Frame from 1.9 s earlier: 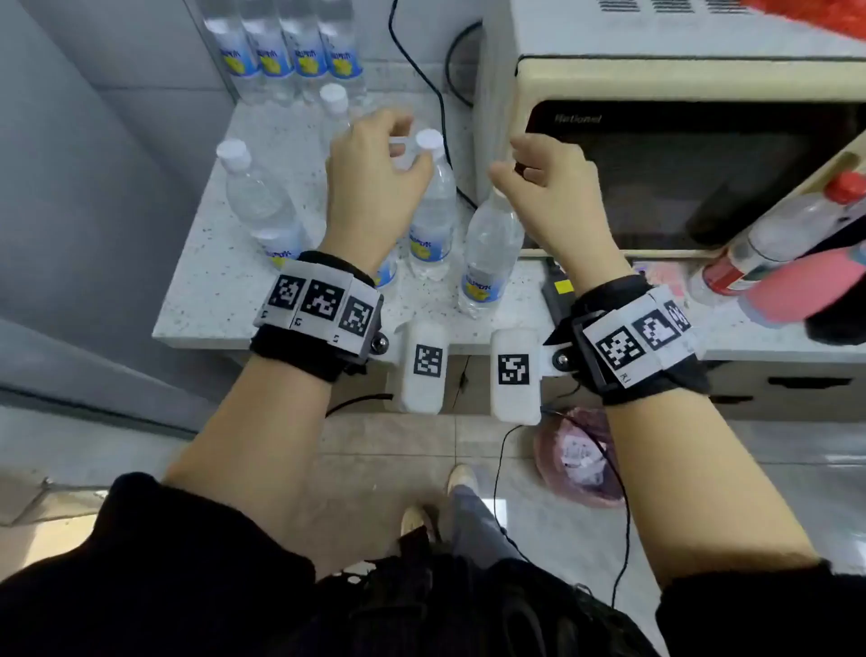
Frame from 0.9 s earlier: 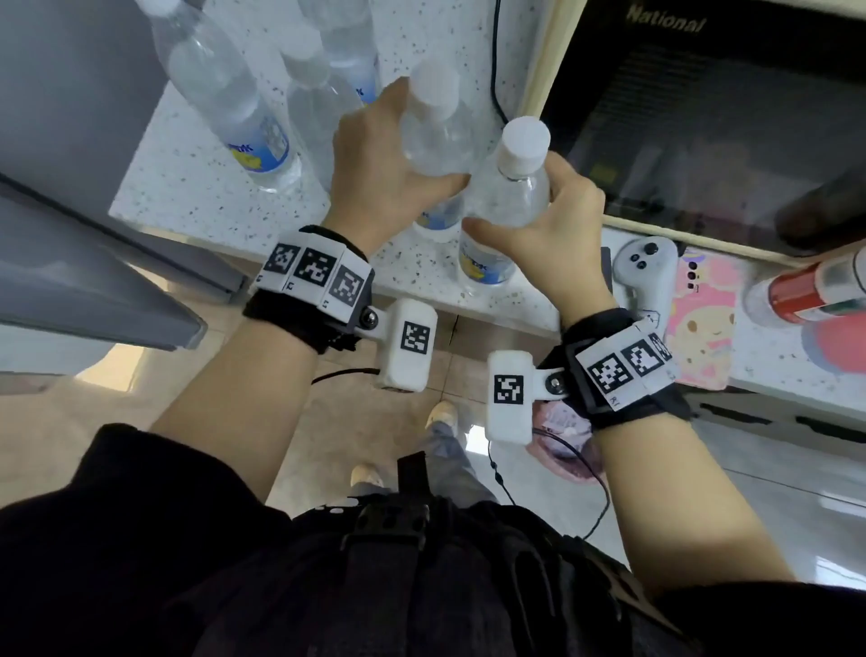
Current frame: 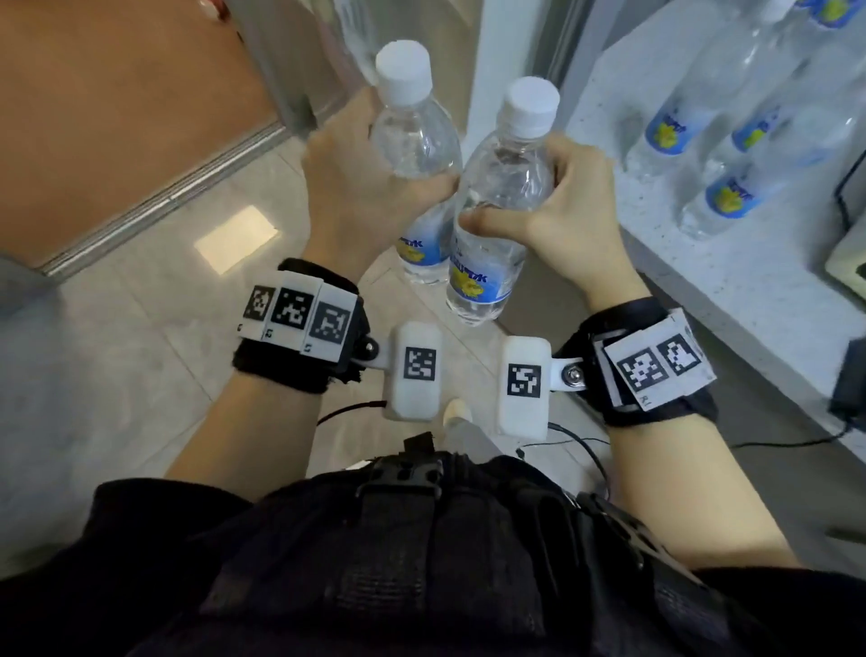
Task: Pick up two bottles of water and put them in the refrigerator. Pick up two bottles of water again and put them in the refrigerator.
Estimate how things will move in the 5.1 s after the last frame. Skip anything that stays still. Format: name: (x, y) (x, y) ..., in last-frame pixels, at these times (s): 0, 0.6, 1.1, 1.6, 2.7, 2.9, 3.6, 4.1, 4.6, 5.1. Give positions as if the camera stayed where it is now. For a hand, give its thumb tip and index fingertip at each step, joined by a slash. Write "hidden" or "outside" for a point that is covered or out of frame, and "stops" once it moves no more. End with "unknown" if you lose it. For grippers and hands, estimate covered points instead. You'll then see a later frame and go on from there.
clear water bottle with white cap: (498, 210) outside (420, 19) (421, 108) (397, 96) stops
clear water bottle with white cap: (417, 165) outside outside (394, 51) (370, 45) stops
clear water bottle with white cap: (771, 163) (771, 163) (771, 163) (771, 163) (771, 163) (771, 163) (785, 154) (773, 187) (658, 260) (328, 185)
clear water bottle with white cap: (697, 92) (697, 92) (697, 92) (697, 92) (697, 92) (697, 92) (716, 76) (703, 114) (606, 190) (277, 144)
left hand: (458, 164)/(410, 126) outside outside (405, 80)/(402, 24) (625, 146)/(623, 147) (663, 217)/(671, 190) (739, 100)/(711, 36) (724, 133)/(711, 77) (641, 202)/(620, 149) (291, 146)/(267, 100)
right hand: (461, 216)/(490, 164) (360, 5)/outside (386, 43)/outside (411, 113)/(431, 80) (594, 219)/(613, 212) (679, 264)/(696, 258) (774, 132)/(845, 127) (758, 171)/(808, 163) (636, 244)/(675, 227) (275, 177)/(317, 155)

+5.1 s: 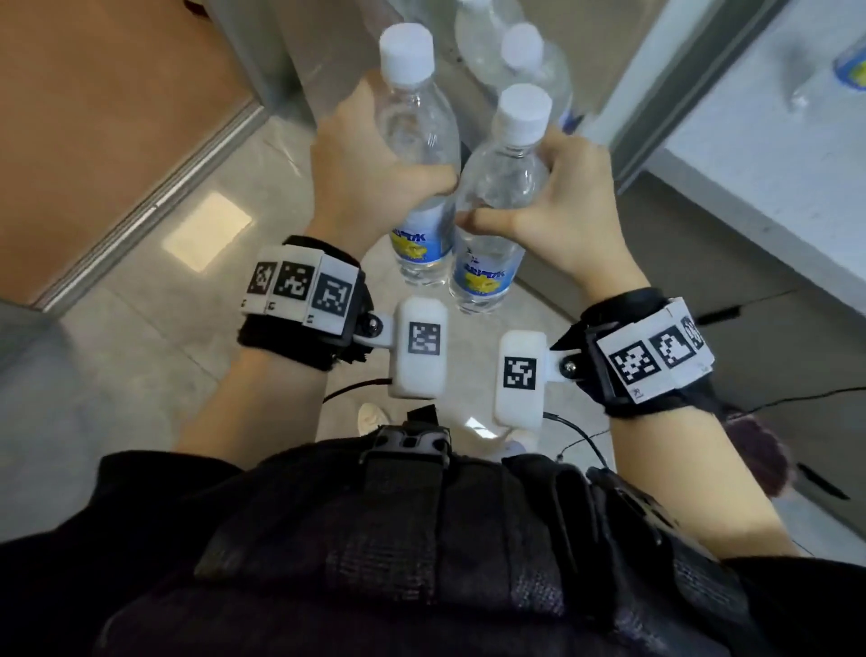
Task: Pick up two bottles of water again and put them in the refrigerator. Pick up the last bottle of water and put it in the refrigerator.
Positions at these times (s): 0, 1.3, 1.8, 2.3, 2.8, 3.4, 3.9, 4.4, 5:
clear water bottle with white cap: (498, 203) outside (455, 2) outside stops
clear water bottle with white cap: (417, 160) outside outside outside stops
clear water bottle with white cap: (839, 75) (839, 75) (839, 75) (839, 75) (839, 75) (839, 75) (839, 75) (850, 23) (800, 80)
left hand: (453, 164)/(406, 108) outside outside outside (460, 50)/(468, 28) (755, 236)/(770, 226) outside outside outside
right hand: (463, 209)/(493, 172) outside (413, 13)/outside outside (473, 97)/(478, 104) (711, 271)/(735, 254) outside outside outside

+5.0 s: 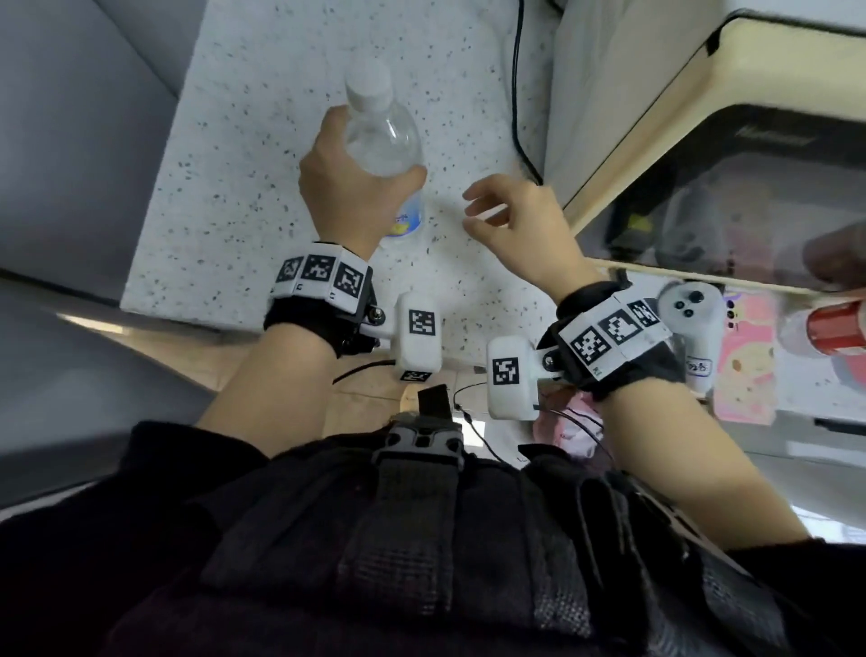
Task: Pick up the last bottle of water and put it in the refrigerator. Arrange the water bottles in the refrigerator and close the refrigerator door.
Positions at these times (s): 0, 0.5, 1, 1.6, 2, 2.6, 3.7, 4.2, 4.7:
clear water bottle with white cap: (383, 152) (314, 416) outside outside outside outside outside outside outside
left hand: (421, 164)/(368, 127) (351, 487)/(294, 442) outside outside outside outside outside outside outside
right hand: (466, 220)/(464, 200) (353, 471)/(339, 453) outside outside outside outside outside outside outside

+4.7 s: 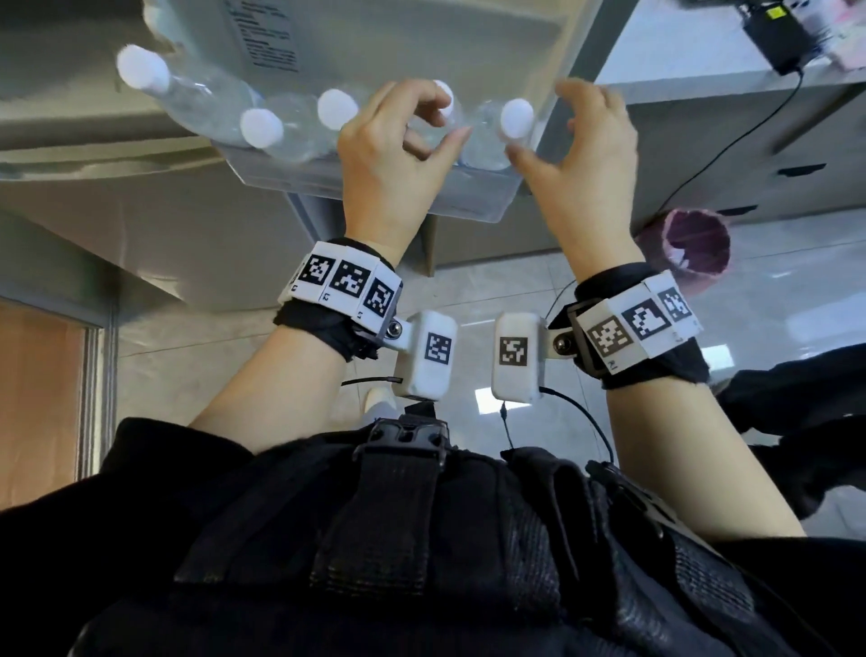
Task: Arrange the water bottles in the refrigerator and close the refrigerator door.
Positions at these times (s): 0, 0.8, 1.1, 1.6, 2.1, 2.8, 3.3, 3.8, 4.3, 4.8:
clear water bottle with white cap: (492, 135) (491, 40) (487, 54) (456, 117) (456, 117) (456, 117) (456, 117) (456, 117) (456, 117) (471, 109)
clear water bottle with white cap: (436, 119) (436, 36) (429, 41) (412, 41) (412, 41) (412, 41) (412, 41) (412, 41) (412, 41) (433, 59)
clear water bottle with white cap: (346, 115) hidden hidden (357, 128) (338, 103) (351, 4) stops
clear water bottle with white cap: (288, 130) (288, 130) (288, 130) (278, 122) (269, 100) (293, 61) stops
clear water bottle with white cap: (196, 98) (196, 98) (196, 98) (196, 98) (196, 98) (196, 98) (175, 84) (224, 49) stops
left hand: (457, 127)/(440, 105) outside outside (261, 105)/(252, 91) (267, 94)/(254, 57) outside (186, 44)/(166, 49) outside (393, 2)/outside (442, 35)/outside
right hand: (514, 142)/(551, 94) outside/(511, 37) (495, 16)/(494, 61) (367, 169)/(355, 115) (310, 86)/(336, 69) (326, 7)/(339, 8) (326, 68)/(333, 47) (392, 58)/(431, 3) (452, 57)/(471, 40) (445, 106)/(468, 70)

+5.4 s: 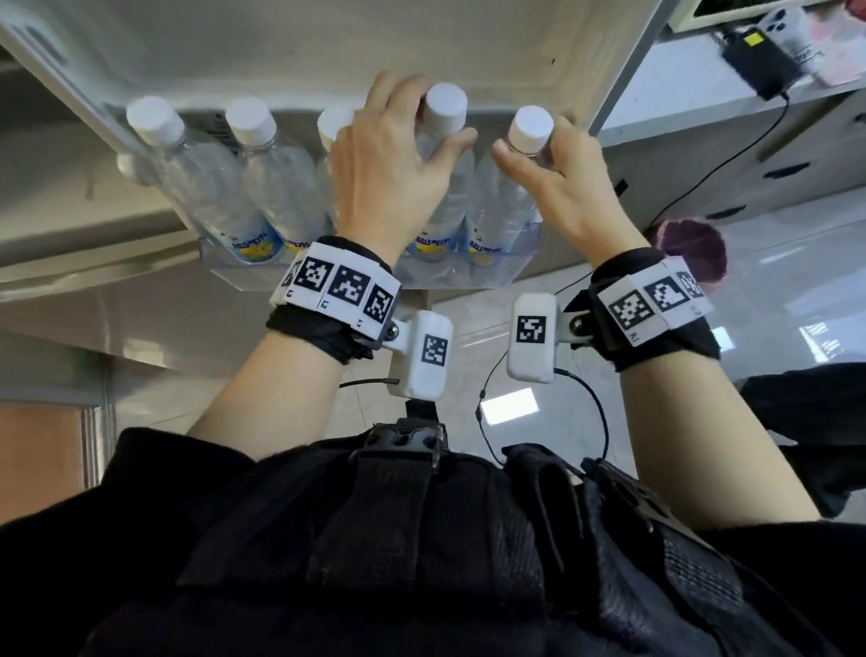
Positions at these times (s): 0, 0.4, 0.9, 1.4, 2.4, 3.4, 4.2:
clear water bottle with white cap: (503, 192) (497, 196) (502, 206) (491, 221) (510, 220) stops
clear water bottle with white cap: (438, 176) (432, 195) (431, 207) (423, 208) stops
clear water bottle with white cap: (336, 149) (336, 149) (336, 149) (336, 149) (331, 212) (354, 188) (354, 188)
clear water bottle with white cap: (281, 183) (281, 183) (281, 183) (281, 183) (276, 199) (225, 219) (232, 215)
clear water bottle with white cap: (206, 183) (206, 183) (206, 183) (206, 183) (206, 183) (203, 195) (186, 204)
left hand: (474, 132)/(430, 99) (453, 159)/(414, 140) (457, 158)/(414, 151) (366, 182)/(351, 181) (269, 155)/(236, 129) (190, 153)/(168, 131) (187, 160)/(179, 128)
right hand: (493, 143)/(517, 157) (473, 177)/(506, 158) (479, 199)/(504, 157) (451, 220)/(501, 175) (302, 160)/(353, 161) (194, 185)/(221, 127) (248, 176)/(244, 123)

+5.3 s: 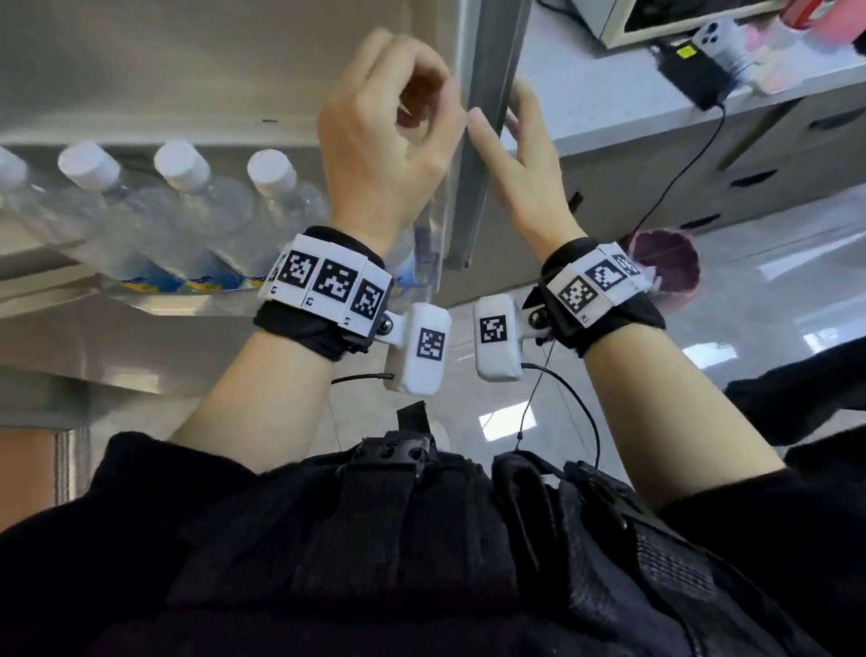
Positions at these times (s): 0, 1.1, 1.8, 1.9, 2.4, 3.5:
grey refrigerator door: (257, 95) (309, 312) outside outside outside outside
left hand: (436, 77)/(432, 91) (405, 337)/(319, 393) outside outside outside outside
right hand: (461, 118)/(493, 98) (397, 409)/(410, 328) outside outside outside outside

